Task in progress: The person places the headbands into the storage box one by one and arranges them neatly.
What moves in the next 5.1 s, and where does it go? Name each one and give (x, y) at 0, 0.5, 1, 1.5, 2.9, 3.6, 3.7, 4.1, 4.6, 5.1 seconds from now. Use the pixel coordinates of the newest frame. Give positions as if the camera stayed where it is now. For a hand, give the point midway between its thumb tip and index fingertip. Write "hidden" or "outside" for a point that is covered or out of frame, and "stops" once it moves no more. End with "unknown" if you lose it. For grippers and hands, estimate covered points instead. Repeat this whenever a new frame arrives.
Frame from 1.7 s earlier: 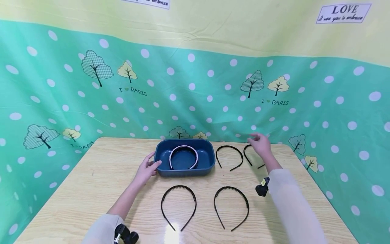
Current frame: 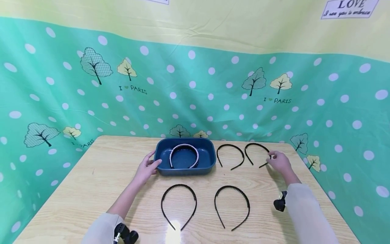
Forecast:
black headband: (258, 154) (258, 154) (258, 154) (257, 154) (262, 153) (261, 150) (260, 150) (256, 148) (251, 147) (244, 145)
right hand: (268, 157) (266, 161) (264, 165) (263, 166) (261, 164) (262, 160) (261, 160) (258, 159) (253, 158) (248, 157)

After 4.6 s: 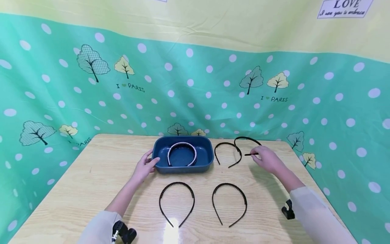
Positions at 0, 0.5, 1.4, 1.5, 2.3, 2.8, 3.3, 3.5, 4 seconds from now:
black headband: (248, 145) (241, 143) (233, 144) (232, 144) (225, 144) (221, 145) (218, 145) (217, 144) (214, 144)
right hand: (251, 156) (245, 154) (237, 155) (236, 155) (229, 157) (226, 157) (223, 157) (221, 157) (218, 156)

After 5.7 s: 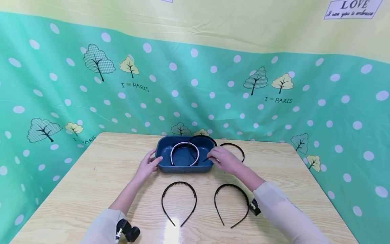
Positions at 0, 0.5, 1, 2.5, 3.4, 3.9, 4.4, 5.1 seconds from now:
black headband: (202, 146) (195, 147) (191, 149) (185, 152) stops
right hand: (207, 160) (199, 161) (195, 162) (189, 163) (189, 163) (191, 159) (195, 155) (209, 144)

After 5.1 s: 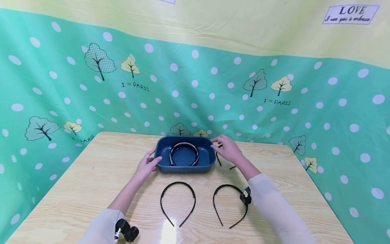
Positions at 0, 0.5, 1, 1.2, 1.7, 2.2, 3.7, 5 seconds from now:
right hand: (209, 145) (222, 140) (234, 140) (238, 141) (242, 145) (238, 146) (242, 156) (246, 153)

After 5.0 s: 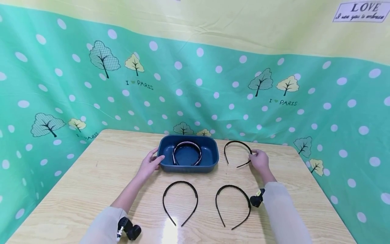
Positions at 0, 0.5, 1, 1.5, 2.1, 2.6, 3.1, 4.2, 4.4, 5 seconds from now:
black headband: (238, 152) (239, 151) (240, 149) (239, 147) (237, 146) (237, 145) (236, 145) (233, 144) (231, 144) (228, 143)
right hand: (250, 153) (252, 151) (252, 149) (252, 146) (250, 145) (249, 145) (249, 144) (245, 144) (244, 143) (240, 142)

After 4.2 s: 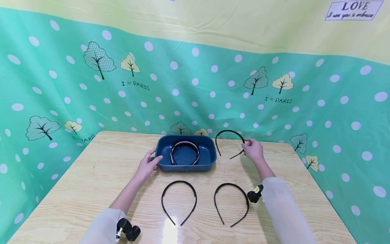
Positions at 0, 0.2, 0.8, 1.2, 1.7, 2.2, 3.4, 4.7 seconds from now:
black headband: (230, 143) (228, 143) (225, 142) (221, 142) (216, 142) (212, 142) (203, 143) (193, 146)
right hand: (242, 142) (241, 142) (237, 141) (233, 141) (227, 140) (223, 141) (215, 141) (204, 142)

